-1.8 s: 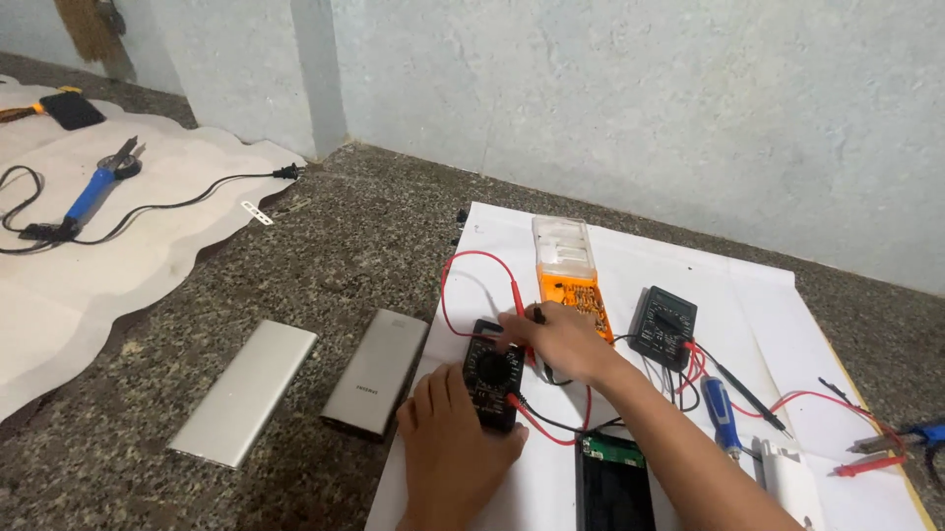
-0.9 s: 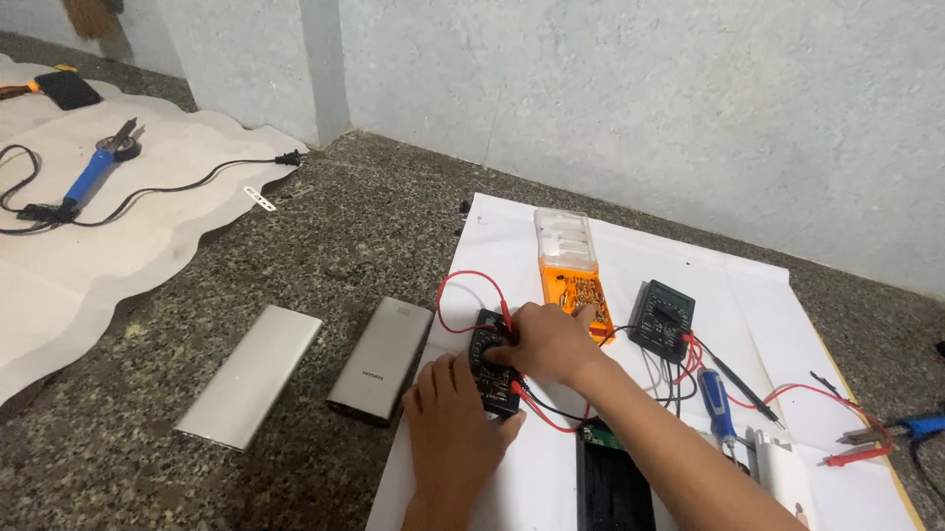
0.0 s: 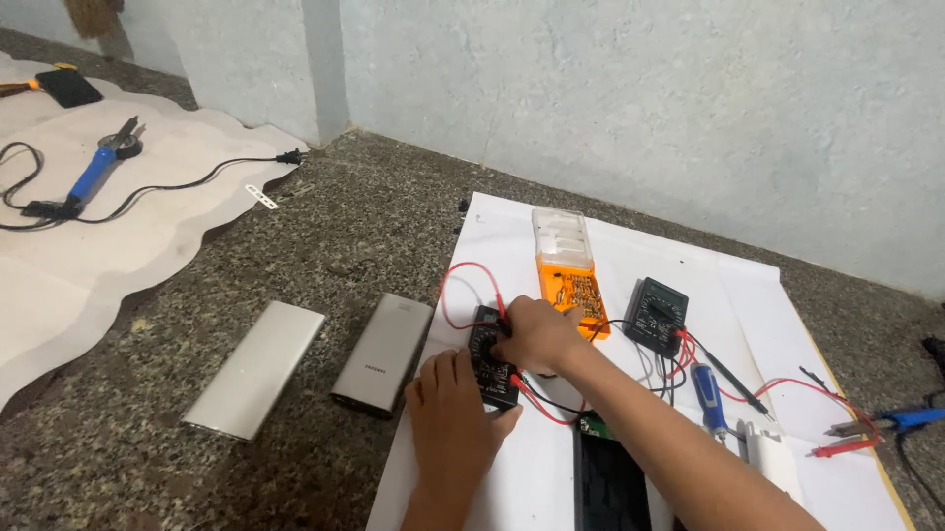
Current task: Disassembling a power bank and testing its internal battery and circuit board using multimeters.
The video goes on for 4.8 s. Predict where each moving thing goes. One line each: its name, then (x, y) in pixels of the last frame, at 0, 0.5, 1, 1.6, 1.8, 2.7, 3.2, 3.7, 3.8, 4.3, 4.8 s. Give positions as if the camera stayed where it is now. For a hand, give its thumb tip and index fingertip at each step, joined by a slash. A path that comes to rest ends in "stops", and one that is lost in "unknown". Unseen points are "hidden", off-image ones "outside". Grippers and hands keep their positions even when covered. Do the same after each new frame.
red multimeter probe: (502, 307) (547, 289) (603, 339) (579, 360) (527, 325) (585, 396) (560, 356) stops
black multimeter probe: hidden (563, 296) (634, 343) (773, 377) (736, 393) (668, 421) (661, 453) (657, 469) (657, 470) (655, 437) (656, 468)
black digital multimeter: (495, 357) (494, 355) (506, 342) stops
left hand: (516, 411)/(465, 356) (504, 378)/(453, 331) (599, 344)/(601, 340) (570, 335)/(573, 345) (522, 306)/(527, 320) (587, 384)/(585, 397) (540, 330)/(548, 350) stops
right hand: (498, 348)/(519, 344) (524, 299)/(538, 334) (594, 363)/(595, 396) (744, 381)/(753, 369) (728, 390)/(704, 383) (663, 418)/(660, 420) (679, 457)/(625, 426) (682, 458)/(619, 438) (680, 458)/(617, 438) (663, 456)/(595, 421) (679, 458)/(610, 429)

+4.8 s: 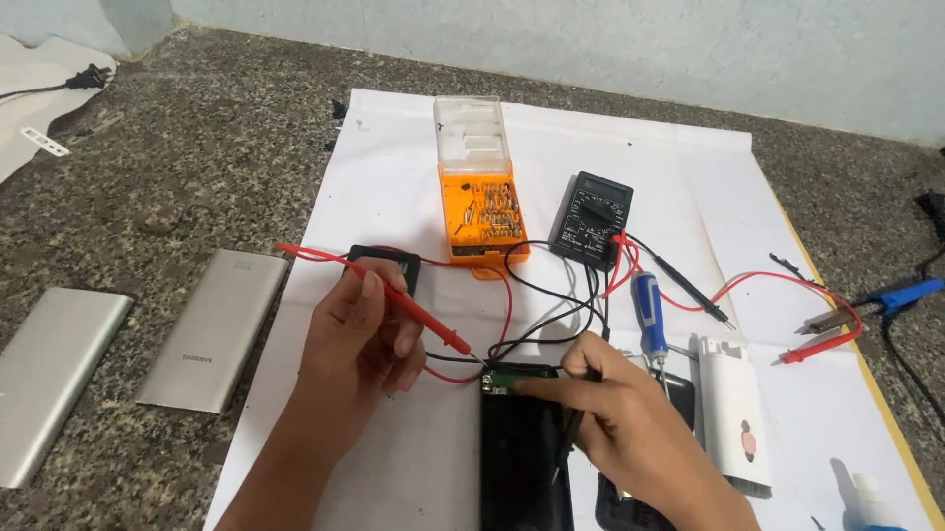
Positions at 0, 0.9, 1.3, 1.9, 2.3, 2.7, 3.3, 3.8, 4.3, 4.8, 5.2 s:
red multimeter probe: (412, 308) (417, 310) (423, 312) (450, 381) (438, 382) (440, 384) (443, 367) (440, 356) (441, 350) (452, 355) (449, 353)
black multimeter probe: (571, 428) (684, 311) (643, 383) (610, 351) stops
left hand: (374, 275)/(401, 300) (396, 283)/(414, 306) (397, 283)/(415, 306) (454, 379)/(441, 376) (451, 390)/(437, 385) (454, 384)/(436, 385) (454, 368)/(436, 371) (466, 358)/(448, 360) (466, 352)/(454, 350) (474, 360)/(476, 361) (471, 358)/(473, 362)
right hand: (602, 408)/(512, 387) (670, 319)/(738, 253) (641, 340)/(614, 350) (608, 332)/(619, 338) (591, 342)/(607, 343) (588, 342)/(599, 347) (588, 341)/(598, 347) (585, 342)/(598, 349) (584, 343)/(598, 350) (591, 339)/(603, 346) (591, 339)/(604, 347)

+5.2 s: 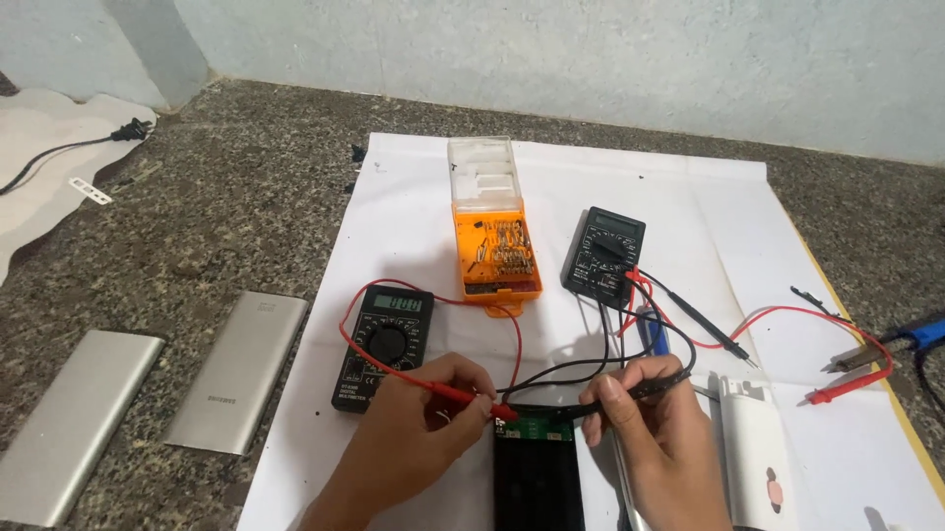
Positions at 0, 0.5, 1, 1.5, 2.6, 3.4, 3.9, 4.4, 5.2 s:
right hand: (608, 383)/(622, 391) (605, 390)/(619, 399) (608, 388)/(621, 397) (609, 387)/(622, 397) (619, 385)/(631, 395) (616, 387)/(625, 397) (618, 386)/(624, 395) (617, 385)/(625, 398) (632, 380)/(641, 391)

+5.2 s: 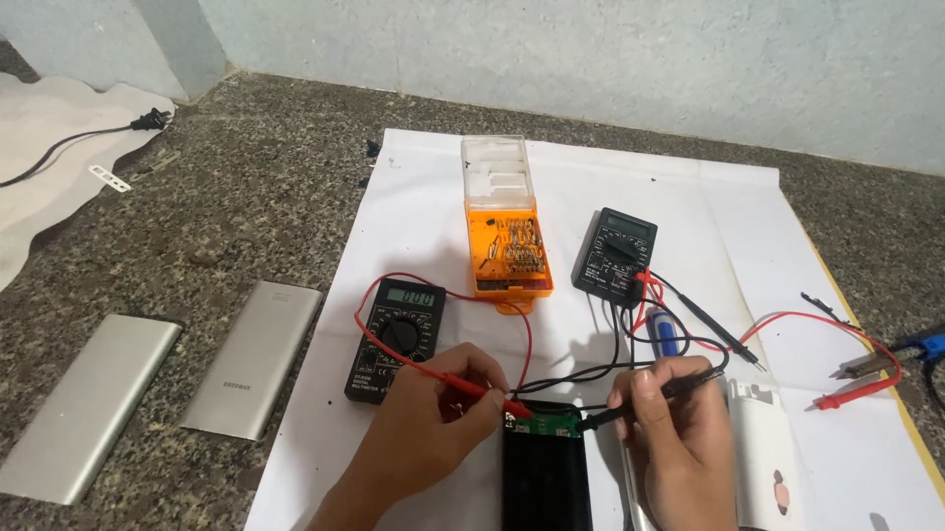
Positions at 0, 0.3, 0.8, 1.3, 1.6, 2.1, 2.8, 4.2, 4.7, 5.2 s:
red multimeter probe: (481, 392) (449, 369) (497, 387) (494, 380) (489, 380) (493, 383) (487, 381) (627, 318) (607, 477) (607, 477)
black multimeter probe: (647, 400) (673, 399) (668, 400) (669, 398) (667, 397) (667, 398) (664, 398) hidden hidden hidden
black power bank shell with green circuit board: (546, 472) (546, 472) (546, 472) (546, 472) (546, 472) (546, 472) (546, 472) (550, 512) outside outside
silver pouch battery: (635, 484) (635, 484) (635, 484) (635, 484) (635, 484) (635, 484) (635, 484) (635, 484) (649, 481) outside
left hand: (499, 397)/(499, 400) (462, 364)/(469, 370) (509, 381)/(515, 399) (509, 387)/(506, 404) (502, 382)/(498, 399) (509, 388)/(501, 404) (511, 381)/(505, 400) (543, 440)/(539, 385) (513, 480)/(525, 428) (518, 504)/(519, 453)
right hand: (642, 378)/(651, 389) (683, 374)/(685, 386) (685, 359)/(681, 377) (684, 358)/(675, 366) (682, 359)/(674, 367) (680, 359)/(672, 367) (669, 362)/(661, 355) (665, 342)/(650, 290) (616, 483)/(671, 428) outside

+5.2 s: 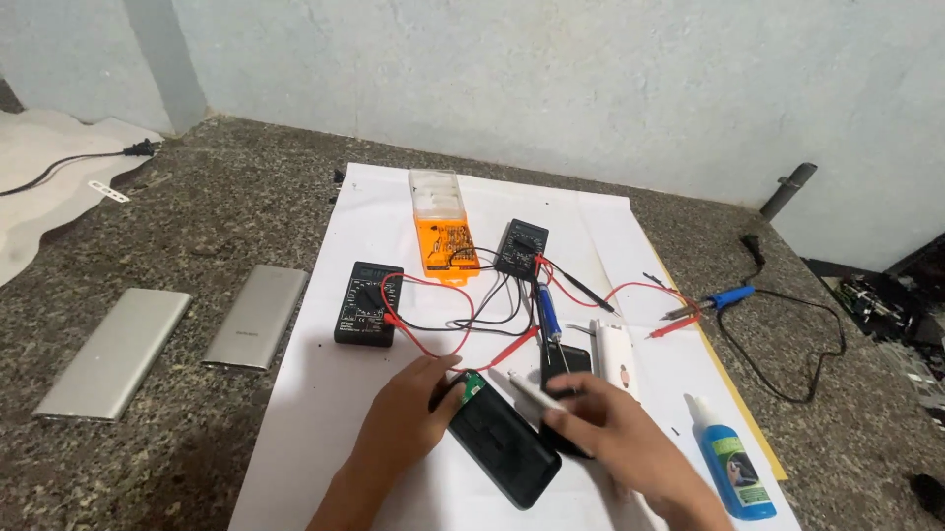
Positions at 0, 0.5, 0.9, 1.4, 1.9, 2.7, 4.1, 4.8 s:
silver pouch battery: (540, 398) (528, 441) (521, 453) (503, 446) (496, 440) stops
left hand: (460, 389)/(459, 362) (456, 388)/(461, 375) (455, 388)/(464, 373) (454, 389)/(463, 373) (455, 390)/(463, 374) (455, 391)/(463, 375) (465, 404)/(467, 379) (450, 352)/(447, 357)
right hand: (553, 417)/(547, 387) (527, 429)/(517, 436) (528, 429)/(514, 415) (513, 424)/(498, 411) (481, 457)/(502, 405) (470, 465)/(480, 416) (450, 492)/(472, 407) (540, 326)/(562, 321)

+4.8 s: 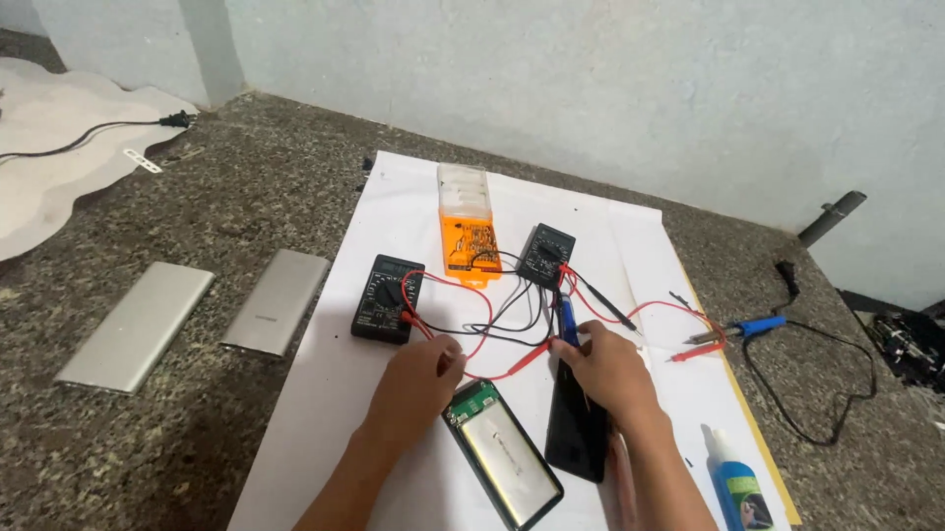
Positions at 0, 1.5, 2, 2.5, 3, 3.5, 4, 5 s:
red multimeter probe: (527, 358) (493, 329) (493, 327) (488, 331) (479, 325) (482, 350) (476, 355) (484, 363)
black multimeter probe: (564, 327) hidden hidden (574, 392) (544, 394) (537, 385) stops
left hand: (464, 359)/(460, 363) (478, 338)/(489, 294) (478, 333)/(496, 310) (472, 335)/(486, 302) (457, 322)/(471, 292) (455, 330)/(470, 305) (474, 328)/(477, 302) (497, 367)/(490, 366)

